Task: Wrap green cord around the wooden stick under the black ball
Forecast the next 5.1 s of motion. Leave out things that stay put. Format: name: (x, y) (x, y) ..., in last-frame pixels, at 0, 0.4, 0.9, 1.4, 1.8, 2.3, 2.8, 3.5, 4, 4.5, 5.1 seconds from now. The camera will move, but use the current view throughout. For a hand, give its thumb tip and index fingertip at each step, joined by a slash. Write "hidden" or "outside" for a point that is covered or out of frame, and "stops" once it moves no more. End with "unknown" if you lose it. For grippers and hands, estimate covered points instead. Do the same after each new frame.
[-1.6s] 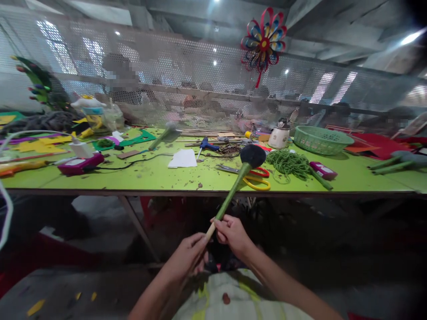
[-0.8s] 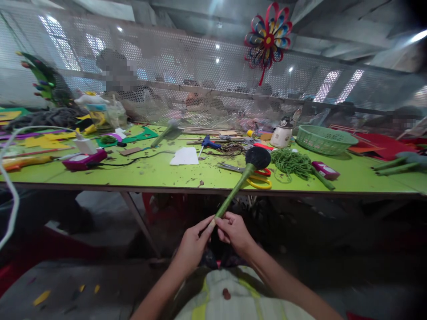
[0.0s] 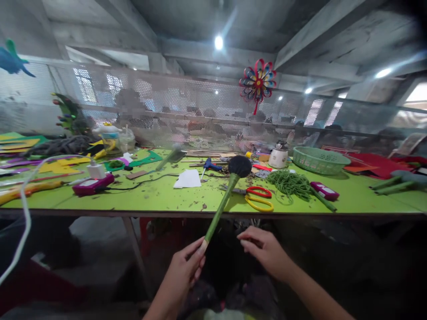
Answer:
green-wrapped wooden stick with black ball: (219, 213) (200, 200) (174, 178) (183, 168) (199, 155) (204, 149) stops
blue hot glue gun: (211, 166) (211, 166) (207, 165) (223, 154) (232, 159) (233, 167) (229, 164) stops
left hand: (206, 245)/(207, 239) (191, 240)/(191, 231) (169, 206)/(169, 202) (180, 183)/(181, 180) (198, 168)/(198, 165) (203, 168)/(199, 165) (203, 167)/(199, 165) (202, 167)/(198, 165) stops
right hand: (244, 242)/(239, 243) (243, 188)/(245, 197) (207, 164)/(208, 161) (220, 159)/(220, 159) (232, 162)/(226, 167) (230, 171)/(226, 172) (225, 166)/(222, 167) (226, 167)/(223, 169) (225, 163)/(222, 166) (225, 166)/(221, 167) (226, 167)/(222, 168)

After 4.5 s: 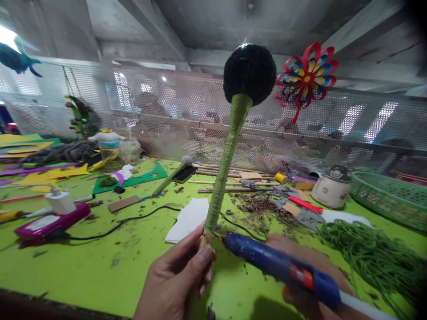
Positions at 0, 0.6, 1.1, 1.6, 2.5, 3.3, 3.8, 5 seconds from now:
green-wrapped wooden stick with black ball: (219, 192) (218, 192) (215, 193) (215, 194) (217, 195) (213, 197) (196, 196) (215, 268)
blue hot glue gun: (286, 268) (285, 268) hidden hidden (277, 268) (278, 265) (273, 225) (228, 191)

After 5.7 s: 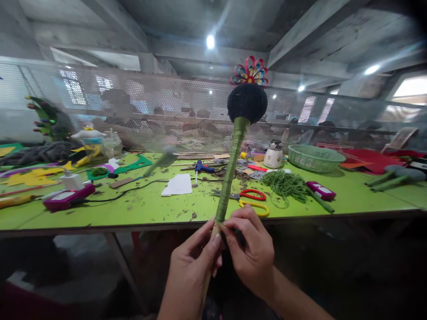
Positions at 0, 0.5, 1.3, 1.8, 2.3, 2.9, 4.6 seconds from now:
green-wrapped wooden stick with black ball: (225, 196) (225, 200) (230, 205) (230, 206) (224, 207) (190, 201) (182, 179)
left hand: (223, 235)/(217, 220) (222, 241)/(217, 223) (228, 238)/(222, 223) (227, 237)/(226, 227) (218, 235)/(220, 227) (188, 233)/(183, 223) (189, 168)/(185, 168)
right hand: (230, 231)/(223, 231) (230, 235)/(225, 243) (236, 231)/(235, 238) (229, 232)/(234, 239) (241, 228)/(240, 231) (257, 230)/(257, 237) (289, 222)/(287, 229)

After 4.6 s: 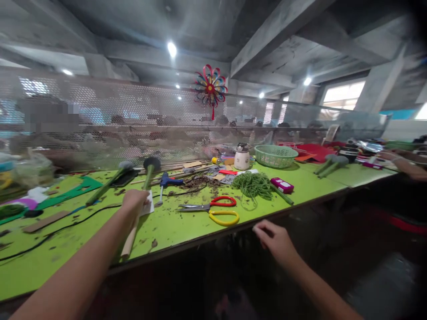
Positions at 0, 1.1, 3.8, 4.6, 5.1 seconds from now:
strand of green cord: hidden hidden hidden (214, 293) outside
left hand: (150, 187)/(146, 187) (190, 203)/(192, 198) outside outside unknown
right hand: (256, 227)/(256, 235) (241, 180)/(243, 178) (202, 252)/(204, 261) (220, 242)/(213, 250) (229, 229)/(220, 234)

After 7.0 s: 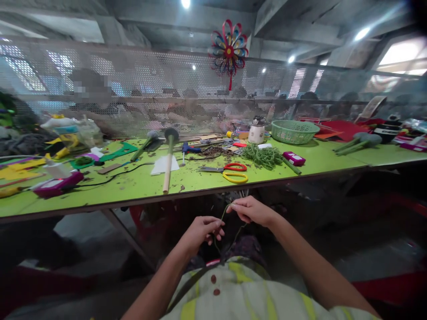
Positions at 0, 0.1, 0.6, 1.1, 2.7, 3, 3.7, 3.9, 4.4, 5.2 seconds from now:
green-wrapped wooden stick with black ball: (169, 162) (169, 162) (169, 162) (169, 162) hidden (160, 155) (211, 174) stops
strand of green cord: (222, 219) (222, 219) (219, 231) (243, 231) (270, 216) (260, 212) (225, 223) (228, 223) (221, 222) (221, 226)
left hand: (221, 224)/(224, 228) (222, 224)/(221, 229) (223, 225)/(222, 234) (210, 231)/(209, 228) unknown
right hand: (232, 207)/(228, 215) (235, 207)/(230, 215) (220, 233)/(215, 229) (272, 198)/(273, 200) (272, 218)/(272, 221) (263, 214)/(264, 220) (217, 198)/(214, 203) (215, 198)/(212, 202) (211, 194)/(211, 200) (210, 197)/(210, 203)

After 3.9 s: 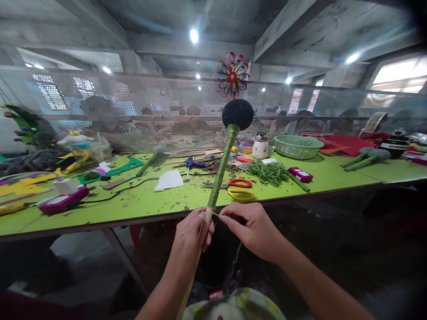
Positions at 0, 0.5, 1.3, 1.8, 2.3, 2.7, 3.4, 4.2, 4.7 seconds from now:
green-wrapped wooden stick with black ball: (216, 192) (217, 191) (217, 194) (217, 196) (218, 197) (219, 198) (218, 199) (220, 200) (221, 201)
strand of green cord: (238, 250) (230, 248) (230, 252) (230, 252) (230, 252) (231, 254) (233, 253) stops
left hand: (207, 212)/(215, 221) (213, 213)/(215, 223) (214, 215)/(216, 225) (214, 219)/(219, 227) (212, 221)/(220, 222) (217, 222)/(219, 220) stops

